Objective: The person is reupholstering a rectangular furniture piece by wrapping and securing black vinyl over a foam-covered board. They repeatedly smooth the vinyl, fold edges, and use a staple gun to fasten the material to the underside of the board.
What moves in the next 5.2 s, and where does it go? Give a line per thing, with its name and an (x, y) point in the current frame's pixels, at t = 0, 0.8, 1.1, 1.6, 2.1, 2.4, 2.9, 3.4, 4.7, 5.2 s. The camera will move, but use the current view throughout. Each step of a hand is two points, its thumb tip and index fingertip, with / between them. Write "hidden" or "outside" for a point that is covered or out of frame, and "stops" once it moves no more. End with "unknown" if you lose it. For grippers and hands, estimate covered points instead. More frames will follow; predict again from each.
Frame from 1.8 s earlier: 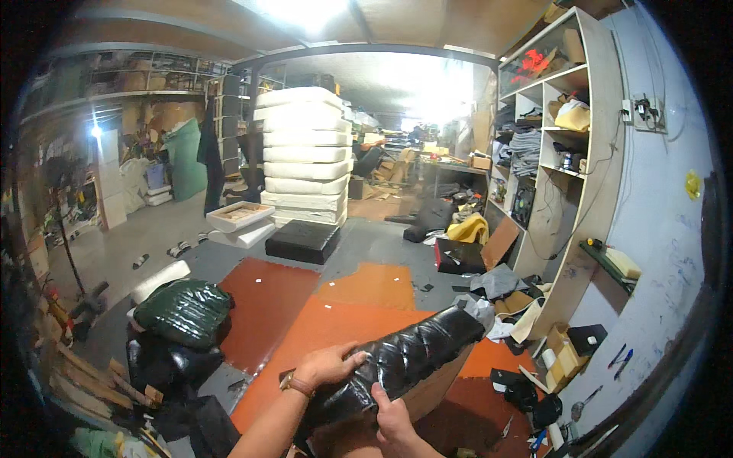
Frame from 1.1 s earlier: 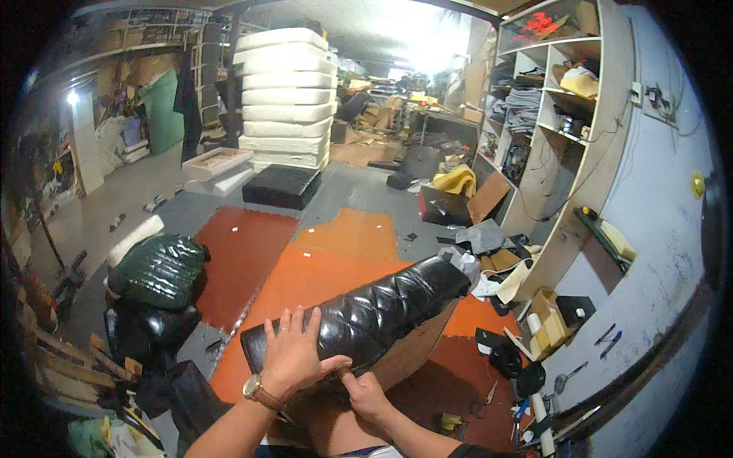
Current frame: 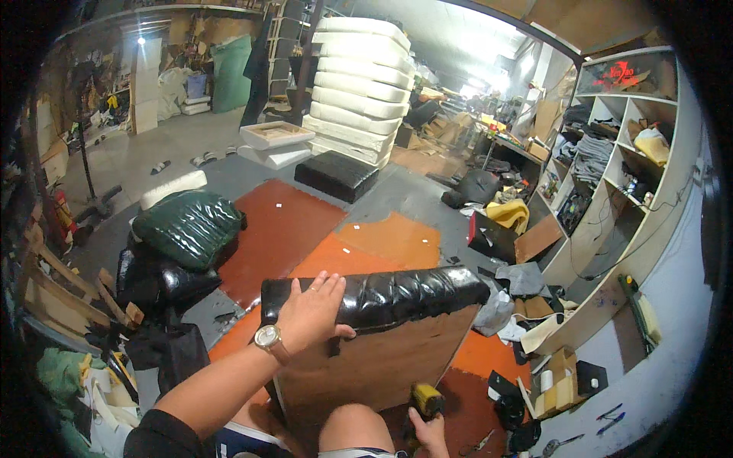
black vinyl-covered cushion board: (372, 341) (369, 338) (378, 338) (374, 333) (381, 338) (385, 343) (379, 345) (381, 342) (390, 355) (380, 354)
yellow pneumatic staple gun: (426, 400) (375, 362) (427, 374) (428, 376) (434, 386) (455, 393) (428, 393) (402, 393) (425, 454) (425, 454)
left hand: (351, 335)/(340, 280) (345, 333)/(345, 286) (361, 313)/(356, 285) (380, 267)/(361, 274) (396, 294)/(375, 296) (401, 303)/(380, 295) (400, 302)/(381, 294) (398, 300)/(382, 293) (332, 317)/(314, 290) (337, 359)/(309, 297)
right hand: (410, 413)/(416, 407) (360, 376)/(371, 365) (405, 382)/(409, 377) (402, 385)/(405, 379) (411, 396)/(415, 388) (419, 405)/(427, 391) (393, 403)/(398, 396) (374, 409)/(385, 401) (325, 351)/(317, 350) (323, 365)/(314, 364)

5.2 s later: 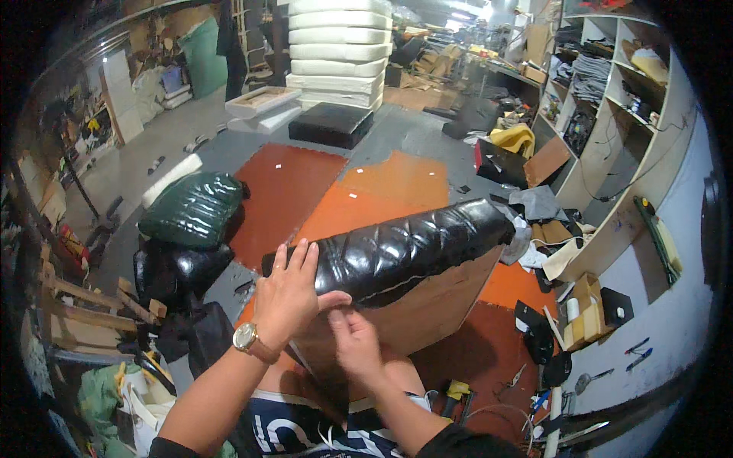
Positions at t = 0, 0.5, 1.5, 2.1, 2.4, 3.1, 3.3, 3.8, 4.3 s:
black vinyl-covered cushion board: (389, 292) (375, 282) (379, 279) (380, 279) (374, 284) (375, 284) (378, 287) (392, 305) (353, 273)
yellow pneumatic staple gun: (457, 392) (456, 389) (338, 314) (329, 318) (346, 320) (317, 334) (397, 324) hidden hidden
left hand: (345, 304)/(306, 246) (332, 285)/(294, 234) (339, 282)/(313, 238) (336, 285)/(313, 238) (315, 311)/(304, 246) (310, 308)/(304, 247) (311, 308)/(303, 246) (298, 350)/(278, 315) (270, 307)/(280, 317)
right hand: (334, 314)/(327, 314) (440, 405)/(465, 393) (356, 332)/(361, 315) (349, 332)/(355, 321) (359, 337)/(366, 325) (339, 353)/(347, 339) (404, 345)/(408, 331) (435, 386)/(442, 382) (394, 397)/(402, 395)

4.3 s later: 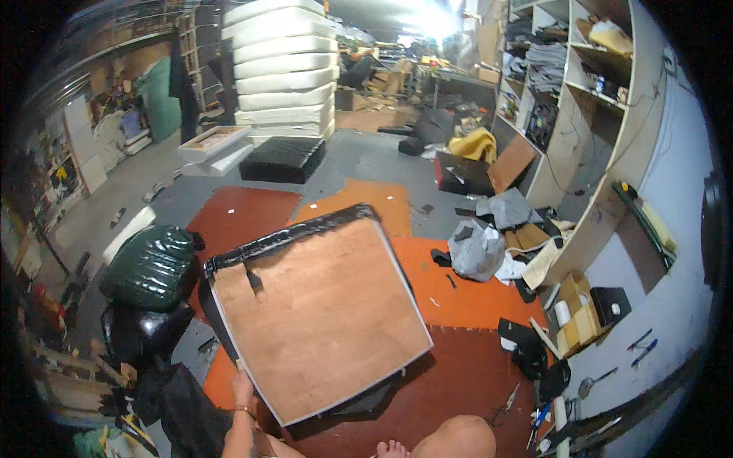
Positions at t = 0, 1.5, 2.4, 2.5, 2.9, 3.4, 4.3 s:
black vinyl-covered cushion board: (318, 318) (356, 338) (351, 319) (357, 322) (355, 335) (379, 309) (370, 392)
left hand: (237, 362)/(249, 370) (290, 399)/(275, 400) (300, 395)/(282, 382) (303, 398)/(282, 385) (301, 400)/(282, 392) (394, 439)/(392, 446) (215, 390)/(221, 378)
right hand: (381, 440)/(390, 436) (440, 377)/(442, 376) (463, 351)/(467, 353) (455, 364)/(460, 366) (452, 363)/(458, 367) (491, 265)/(491, 263) (505, 357)/(504, 352)

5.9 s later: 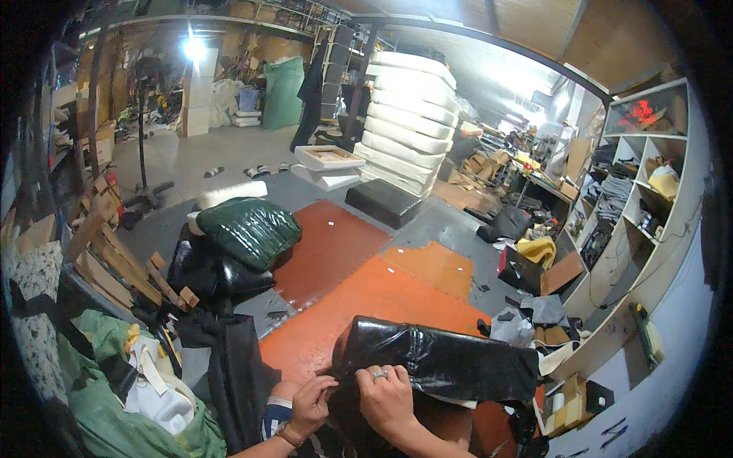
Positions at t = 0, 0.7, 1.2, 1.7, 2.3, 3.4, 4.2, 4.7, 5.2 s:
black vinyl-covered cushion board: (435, 372) (431, 371) (432, 370) (433, 363) (469, 374) (454, 370) (456, 357) (453, 340) (454, 334)
left hand: (328, 389)/(333, 382) (346, 390)/(331, 385) (337, 386)/(329, 376) (408, 388)/(432, 341) (491, 396)/(495, 392) (479, 405)/(478, 404) (493, 399)/(496, 382) (513, 376)/(524, 356) (513, 372)/(525, 350)
right hand: (365, 385)/(363, 378) (359, 385)/(363, 386) (528, 369)/(537, 363) (489, 424)/(516, 395) (508, 405)/(501, 407) (508, 418)/(487, 414) (497, 402)/(487, 404) (482, 404)/(477, 403) outside

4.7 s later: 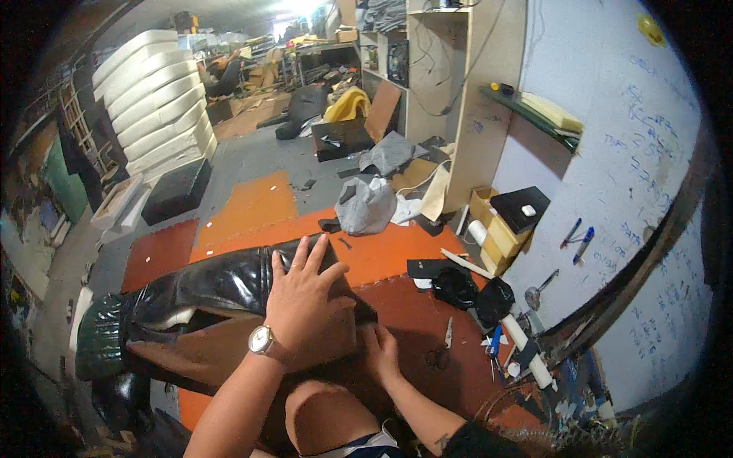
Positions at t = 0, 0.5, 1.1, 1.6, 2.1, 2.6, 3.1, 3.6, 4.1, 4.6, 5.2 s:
black vinyl-covered cushion board: (246, 315) (230, 318) (230, 320) (227, 321) (227, 324) (223, 338) (235, 337) (196, 376) (187, 378) (187, 388) (205, 369)
yellow pneumatic staple gun: hidden (413, 408) (425, 342) (396, 328) hidden hidden hidden hidden hidden hidden hidden
left hand: (347, 303)/(342, 268) (345, 296)/(337, 260) (354, 297)/(347, 263) (344, 291)/(347, 262) (353, 298)/(356, 270) (139, 318)/(132, 305) (202, 407)/(148, 373) (199, 430)/(186, 415) (194, 408)/(186, 399) (199, 414)/(193, 413) (200, 430)/(193, 427)
right hand: (365, 334)/(362, 333) (404, 422)/(429, 398) (399, 365)/(402, 366) (368, 343)/(375, 347) (423, 391)/(430, 384) (330, 334)/(365, 274) (352, 283)/(357, 222) (209, 412)/(177, 400) (176, 393)/(179, 388) (177, 402)/(188, 403) (185, 401)/(216, 425)

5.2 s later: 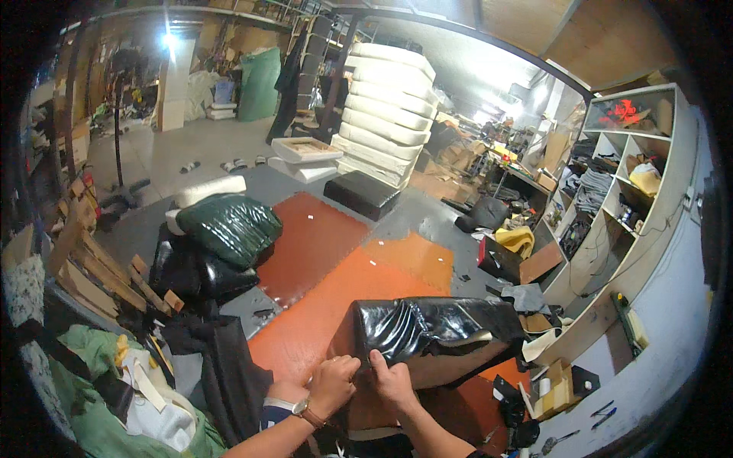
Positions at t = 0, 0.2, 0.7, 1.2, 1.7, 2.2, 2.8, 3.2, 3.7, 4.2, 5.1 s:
black vinyl-covered cushion board: (429, 346) (434, 347) (433, 341) (423, 325) (418, 322) (421, 323) (424, 329) (437, 356) (440, 389) (431, 363) (454, 362)
yellow pneumatic staple gun: hidden hidden hidden hidden (457, 429) (378, 346) (440, 380) hidden hidden hidden hidden
left hand: (351, 377)/(352, 373) (353, 383)/(351, 374) (370, 362)/(369, 329) (361, 332)/(360, 296) (357, 323)/(361, 288) (356, 325)/(365, 292) (356, 340)/(364, 304) (371, 404)/(365, 377) (353, 435)/(353, 400) (346, 386)/(341, 336) (396, 325)/(390, 310)
right hand: (373, 353)/(376, 383) (377, 360)/(379, 394) (352, 370)/(350, 385) (431, 455)/(442, 447) (445, 432)/(443, 431) (372, 364)/(380, 337) (434, 394)/(441, 382) (480, 428)/(488, 424) (530, 382)/(536, 372) (516, 363)/(525, 356) (447, 388)/(434, 384)

